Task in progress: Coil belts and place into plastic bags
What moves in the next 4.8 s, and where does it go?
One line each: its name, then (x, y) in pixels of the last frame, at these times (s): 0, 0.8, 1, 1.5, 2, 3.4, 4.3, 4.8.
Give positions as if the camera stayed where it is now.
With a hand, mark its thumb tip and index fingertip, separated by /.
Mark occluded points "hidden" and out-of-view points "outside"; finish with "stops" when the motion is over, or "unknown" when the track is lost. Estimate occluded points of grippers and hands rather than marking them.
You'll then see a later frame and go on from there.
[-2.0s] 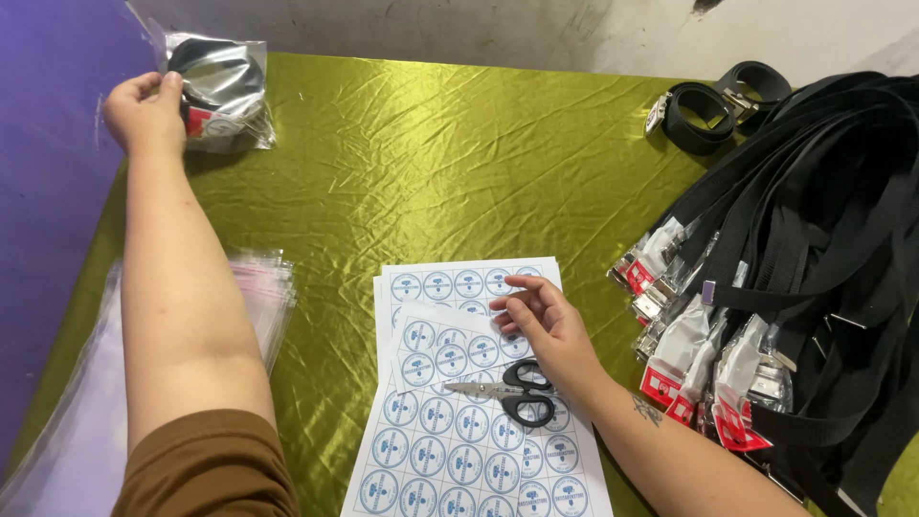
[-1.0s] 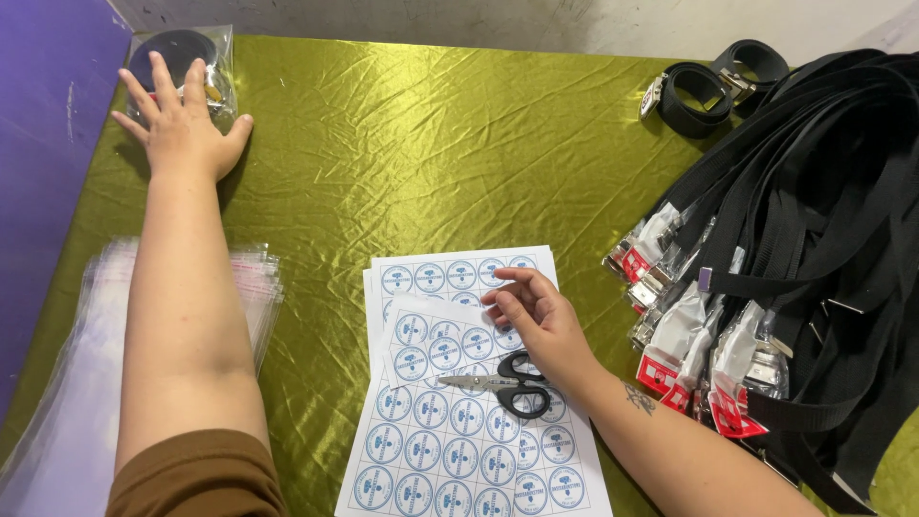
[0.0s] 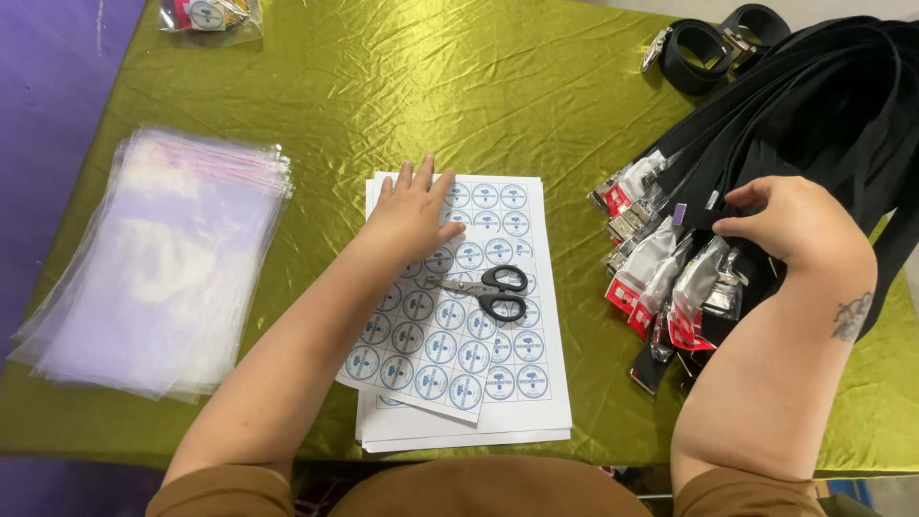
black belt with metal buckle: (725, 224) (502, 212) (474, 205) (436, 197) (497, 230) (499, 234) (489, 208) (437, 159)
left hand: (463, 226)/(450, 168) (489, 199)/(479, 195) (434, 172)/(438, 169) (325, 134)/(334, 115) (486, 235)/(481, 226) (499, 229)/(507, 218) (460, 198)/(460, 208) (398, 149)/(396, 133)
right hand: (716, 228)/(726, 206) (524, 230)/(528, 224) (531, 248)/(527, 224) (547, 249)/(553, 260) (501, 235)/(502, 244) (511, 236)/(514, 246) (594, 233)/(613, 256) (590, 210)/(587, 229)

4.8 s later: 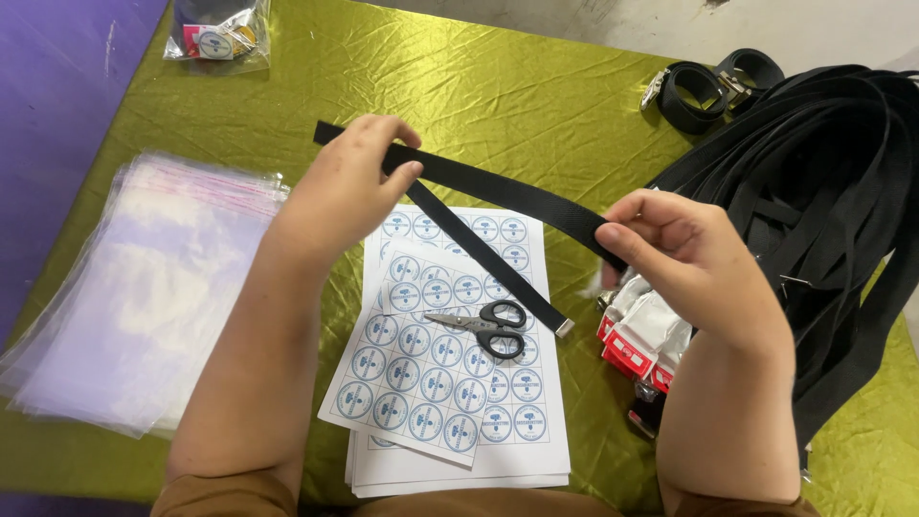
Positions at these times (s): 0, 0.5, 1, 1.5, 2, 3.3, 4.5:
black belt with metal buckle: (467, 180) (452, 121) (450, 133) (471, 149) (511, 178) (528, 187) (531, 207)
left hand: (419, 168)/(417, 152) (513, 302)/(506, 284) (480, 255)/(475, 233) (463, 255)/(485, 237) (450, 260)/(458, 250) (489, 279)/(477, 273) (486, 285)/(463, 274)
right hand: (604, 231)/(599, 248) (508, 229)/(503, 224) (511, 227)/(498, 209) (536, 251)/(531, 206) (515, 272)/(520, 269) (542, 263)/(526, 234) (524, 266)/(515, 256)

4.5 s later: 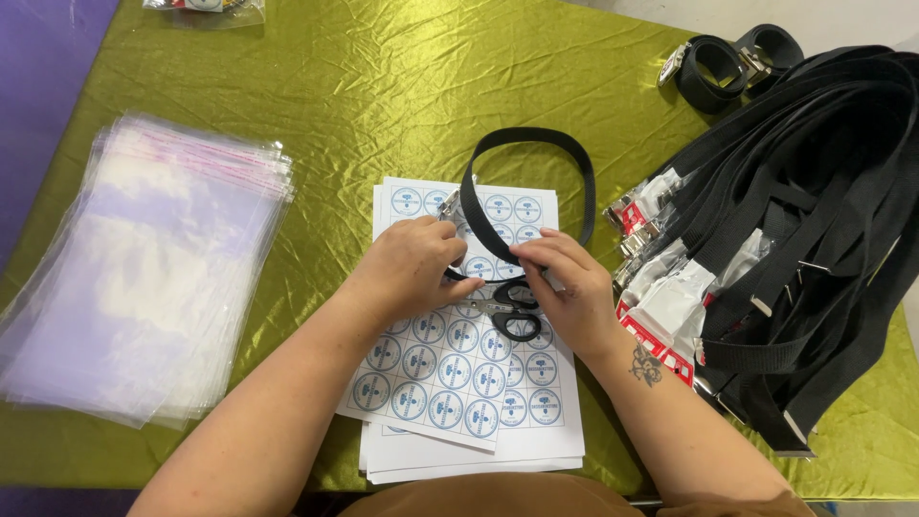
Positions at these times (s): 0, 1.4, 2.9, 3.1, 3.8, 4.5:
black belt with metal buckle: (527, 195) (516, 211) (538, 213) (525, 211) (512, 201) (516, 211)
left hand: (477, 277)/(453, 265) (468, 265)/(461, 220) (463, 254)/(471, 235) (460, 252)/(473, 213) (460, 250)/(467, 196) (489, 266)/(484, 224)
right hand: (518, 259)/(509, 249) (533, 259)/(510, 251) (533, 261)/(516, 248) (534, 261)/(519, 257) (532, 258)/(524, 253) (534, 248)/(543, 217)

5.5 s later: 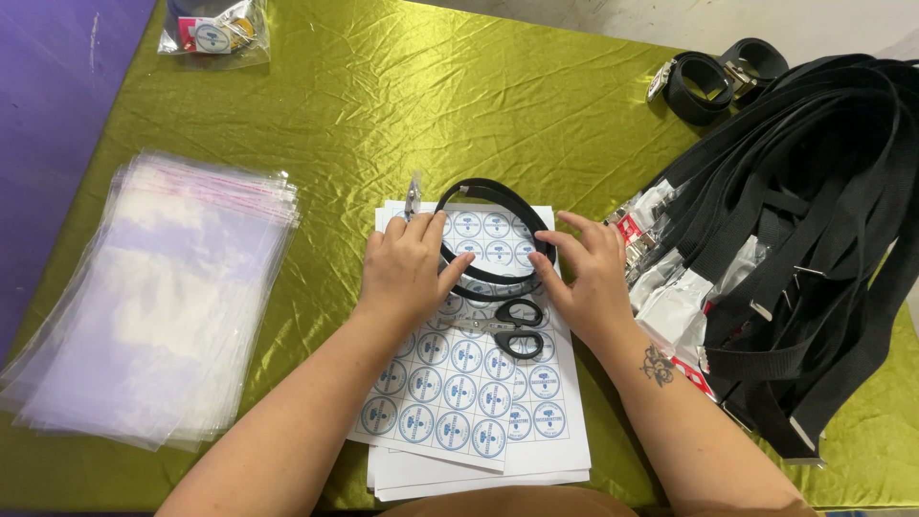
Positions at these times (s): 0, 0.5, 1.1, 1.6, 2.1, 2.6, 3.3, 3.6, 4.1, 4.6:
black belt with metal buckle: (494, 238) (497, 234) (511, 225) (510, 227) (510, 221) (501, 226) (512, 234) (512, 235) (502, 236) (502, 247)
left hand: (472, 253)/(439, 218) (468, 263)/(446, 273) (461, 256)/(436, 259) (452, 259)/(448, 260) (447, 256)/(443, 247) (449, 264)/(447, 240) (456, 271)/(462, 239) (455, 259)/(459, 250) (422, 244)/(419, 239) (473, 278)/(471, 264)
right hand: (531, 255)/(539, 237) (520, 287)/(500, 280) (553, 266)/(547, 264) (527, 276)/(513, 268) (550, 260)/(534, 259) (533, 280)/(521, 267) (524, 278)/(503, 271) (516, 279)/(500, 271) (535, 267)/(521, 267) (501, 293)/(492, 276)

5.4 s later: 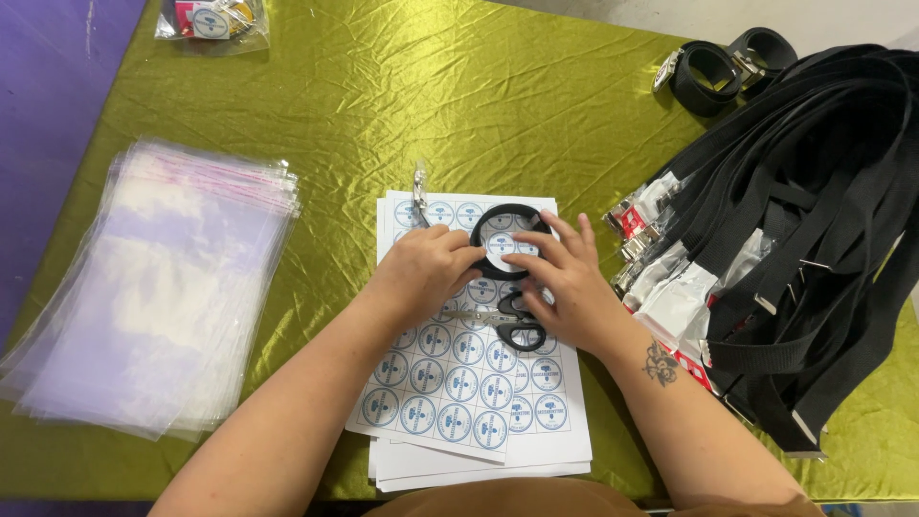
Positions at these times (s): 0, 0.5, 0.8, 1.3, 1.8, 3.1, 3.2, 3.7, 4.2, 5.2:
black belt with metal buckle: (510, 240) (510, 238) (511, 239) (507, 244) (512, 244) (510, 241) (500, 246) (509, 246) (501, 245) (524, 222)
left hand: (479, 267)/(479, 253) (458, 248)/(458, 232) (469, 265)/(476, 245) (470, 260)/(472, 249) (470, 270)/(466, 257) (447, 250)/(447, 233) (456, 259)/(459, 237) (480, 273)/(483, 254) (452, 259)/(451, 241) (294, 210)/(242, 172)
right hand: (518, 283)/(503, 266) (524, 271)/(514, 264) (537, 263)/(526, 264) (512, 279)/(503, 270) (540, 273)/(519, 270) (522, 273)/(512, 266) (524, 272)/(516, 269) (507, 286)/(498, 272) (521, 275)/(514, 267) (513, 268)/(530, 228)

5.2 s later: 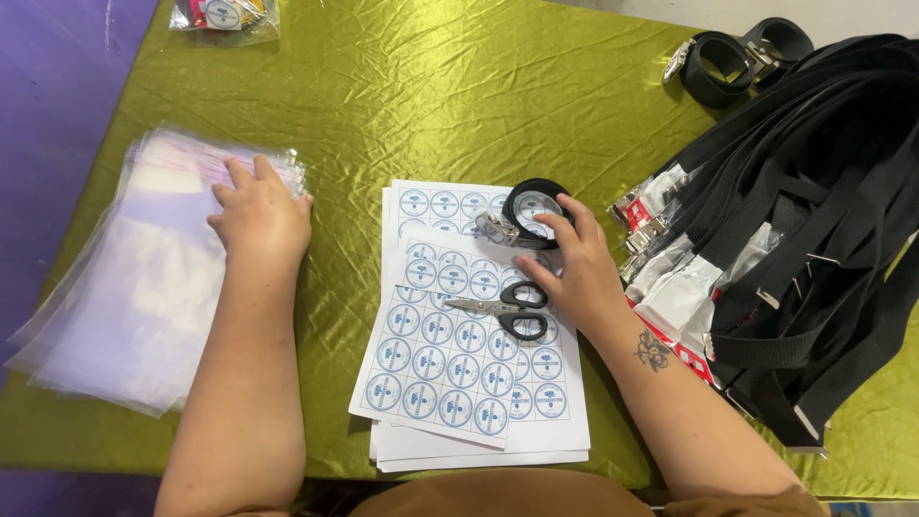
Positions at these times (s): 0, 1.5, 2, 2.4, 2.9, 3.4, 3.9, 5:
black belt with metal buckle: (533, 214) (531, 211) (529, 212) (533, 210) (530, 208) (524, 211) (512, 206) (511, 226)
clear plastic bag: (172, 258) (376, 111) (406, 145) (402, 142) (386, 133) (379, 136) (372, 130) (370, 126)
left hand: (304, 200)/(255, 162) (439, 213)/(456, 207) (436, 208)/(452, 196) (420, 201)/(435, 199) (418, 204)/(429, 190) (410, 214)/(429, 192) (416, 210)/(424, 188) (414, 206)/(420, 185)
right hand: (520, 259)/(539, 220) (532, 248)/(532, 229) (535, 249)/(543, 220) (540, 250)/(542, 241) (534, 253)/(535, 239) (520, 251)/(523, 214) (532, 204)/(508, 188) (514, 205)/(510, 185)

